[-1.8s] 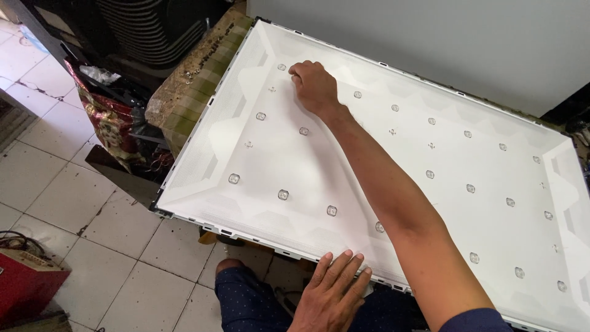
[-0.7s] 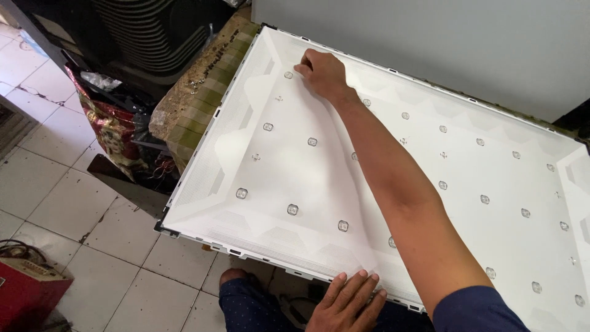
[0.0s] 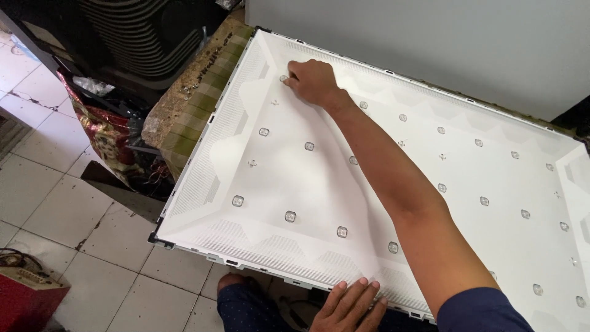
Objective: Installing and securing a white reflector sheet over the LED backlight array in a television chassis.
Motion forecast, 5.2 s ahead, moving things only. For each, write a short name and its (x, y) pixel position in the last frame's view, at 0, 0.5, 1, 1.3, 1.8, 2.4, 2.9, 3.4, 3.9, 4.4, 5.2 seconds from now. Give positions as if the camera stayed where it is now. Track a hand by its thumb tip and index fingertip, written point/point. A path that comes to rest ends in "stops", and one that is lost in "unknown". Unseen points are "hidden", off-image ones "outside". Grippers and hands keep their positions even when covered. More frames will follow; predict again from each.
white reflector sheet: (398, 175) (394, 174) (393, 174) (391, 175) (391, 172) (388, 174) (385, 174) (398, 179) (399, 179) stops
left hand: (378, 314)/(384, 301) (376, 321)/(384, 300) (381, 327)/(384, 299) (381, 328)/(385, 300) (381, 323)/(385, 298) (378, 321)/(384, 300) (379, 318)/(383, 297) (378, 317)/(379, 297) (376, 315)/(376, 295) (374, 317)/(373, 294) (368, 314)/(367, 293)
right hand: (288, 80)/(298, 82) (326, 86)/(345, 92) (334, 92)/(348, 98) (327, 93)/(340, 97) (363, 98)/(384, 104) (392, 100)/(410, 108) (405, 112)/(422, 121) (444, 125)/(462, 134) (447, 129)/(465, 138) (474, 132)/(494, 143) (483, 141)/(507, 148)

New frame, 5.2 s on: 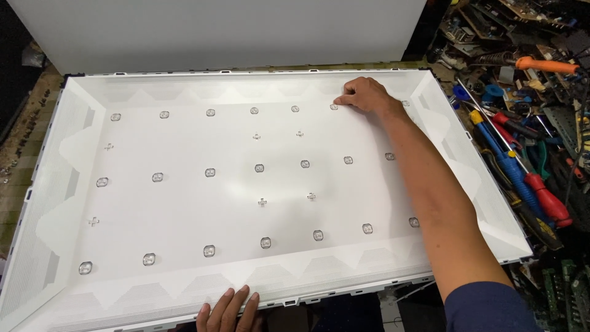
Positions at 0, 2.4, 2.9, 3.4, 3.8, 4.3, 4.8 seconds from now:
right hand: (336, 103)/(355, 102) (410, 93)/(425, 99) (411, 100)/(427, 107) (437, 101)/(446, 103) (488, 222)/(497, 193) (495, 246)/(482, 237) (448, 246)/(452, 215)

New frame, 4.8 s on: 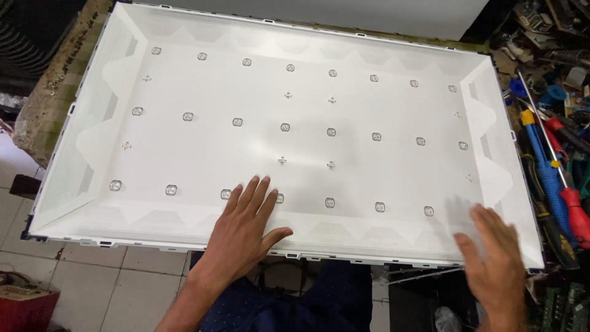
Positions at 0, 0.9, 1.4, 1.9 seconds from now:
left hand: (290, 232)/(275, 191) (287, 169)/(284, 148) (248, 198)/(237, 166) (137, 184)/(104, 170)
right hand: (456, 236)/(469, 209) (340, 176)/(336, 158) (406, 172)/(425, 151) (472, 199)/(499, 183)

